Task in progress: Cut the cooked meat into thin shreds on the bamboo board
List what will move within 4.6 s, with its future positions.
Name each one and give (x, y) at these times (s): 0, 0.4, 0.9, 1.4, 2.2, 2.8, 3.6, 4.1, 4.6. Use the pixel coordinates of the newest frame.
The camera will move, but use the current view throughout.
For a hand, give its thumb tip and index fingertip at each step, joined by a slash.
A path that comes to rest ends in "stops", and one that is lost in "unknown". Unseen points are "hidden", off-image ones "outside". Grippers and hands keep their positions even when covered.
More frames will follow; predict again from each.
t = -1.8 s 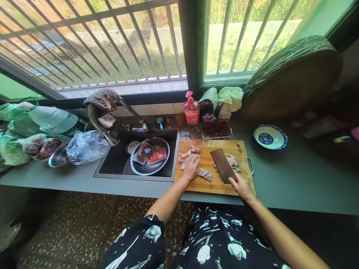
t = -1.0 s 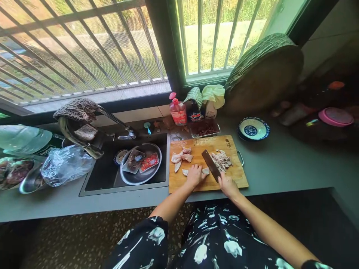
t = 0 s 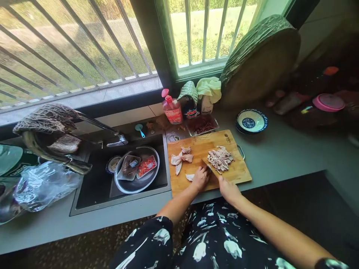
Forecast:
cleaver: (212, 169) (209, 162) (205, 163) (216, 176) (213, 174) (210, 172) (207, 172) (210, 168) (209, 177)
left hand: (209, 174)/(211, 172) (210, 175)/(212, 172) (209, 175)/(212, 173) (208, 176)/(212, 174) (207, 178)/(210, 174) (207, 178)/(209, 175) (206, 179)/(209, 177) stops
right hand: (221, 181)/(219, 180) (218, 175)/(220, 174) (219, 175)/(218, 173) (228, 184)/(225, 183) (227, 183)/(224, 181) (224, 184)/(224, 183) (221, 185)/(222, 184) (217, 179)/(219, 177) (219, 188)/(220, 187)

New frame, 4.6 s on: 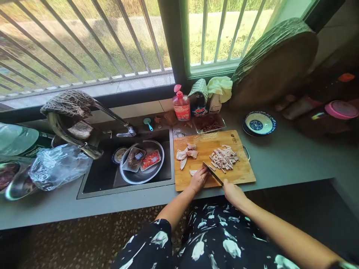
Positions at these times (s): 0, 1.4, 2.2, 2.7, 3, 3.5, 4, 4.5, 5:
cleaver: (213, 174) (212, 161) (210, 160) (218, 171) (215, 161) (217, 173) (214, 162) (215, 173) (217, 160)
small pale slice of cooked meat: (193, 173) (193, 173) (193, 173) (193, 173) (193, 173) (193, 173) (193, 173) (202, 171) (210, 169)
left hand: (208, 177)/(210, 174) (214, 173)/(216, 170) (213, 173)/(215, 170) (212, 173)/(215, 170) (212, 174)/(214, 171) (210, 174)/(213, 172) (212, 172)/(213, 169) (210, 174)/(211, 171) (207, 174)/(207, 169)
right hand: (223, 185)/(223, 185) (223, 173)/(224, 171) (221, 172)/(223, 169) (227, 180)/(227, 179) (222, 171)/(224, 169) (224, 183)/(225, 182) (225, 173)/(226, 170) (223, 183)/(224, 182) (226, 171)/(227, 168)

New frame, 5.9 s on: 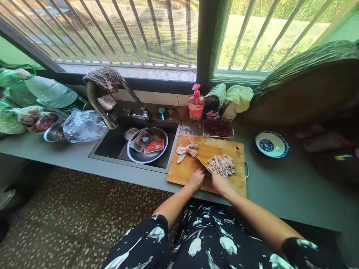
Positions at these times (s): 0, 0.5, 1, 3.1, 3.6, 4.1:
cleaver: (204, 166) (212, 166) (206, 166) hidden (208, 165) (203, 166)

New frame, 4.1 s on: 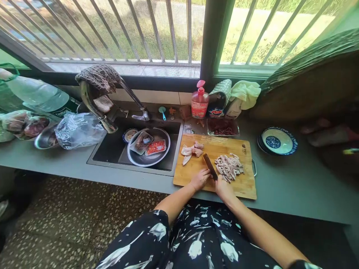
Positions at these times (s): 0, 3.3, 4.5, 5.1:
cleaver: (210, 167) (209, 168) (216, 168) (215, 178)
right hand: (219, 183)/(220, 182) (217, 179)/(218, 177) (224, 179)/(225, 177) (228, 190)/(225, 187)

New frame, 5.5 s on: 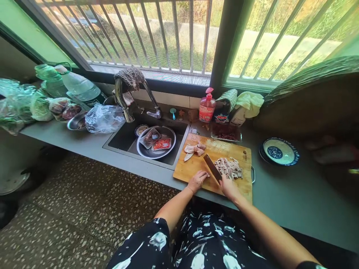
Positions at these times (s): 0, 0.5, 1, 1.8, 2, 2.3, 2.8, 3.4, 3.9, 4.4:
cleaver: (213, 168) (210, 177) (208, 168) (216, 167) (224, 166) (217, 172) (222, 172) (223, 171) (211, 167) (209, 165)
thick pinkish chunk of cooked meat: (199, 152) (199, 152) (199, 152) (199, 152) (199, 152) (199, 152) (198, 146) (205, 168) (206, 168) hidden
pale folded piece of cooked meat: (190, 149) (190, 149) (190, 149) (190, 149) (190, 149) (190, 149) (190, 147) (189, 159) (189, 170) (189, 170)
left hand: (206, 178)/(209, 176) (205, 178)/(207, 178) (203, 178)/(206, 176) (204, 177)/(206, 176) (210, 174)/(212, 172) (199, 157)/(202, 154) (196, 149)/(196, 149) (205, 172)/(202, 165) (208, 172)/(209, 171) (208, 171)/(210, 170)
right hand: (220, 180)/(221, 179) (221, 188)/(218, 186) (216, 180)/(217, 180) (221, 178)/(223, 177) (228, 177)/(229, 176) (223, 184)/(222, 182) (230, 183)/(230, 182) (229, 182)/(231, 179) (217, 180)/(217, 180) (217, 181)/(216, 178)

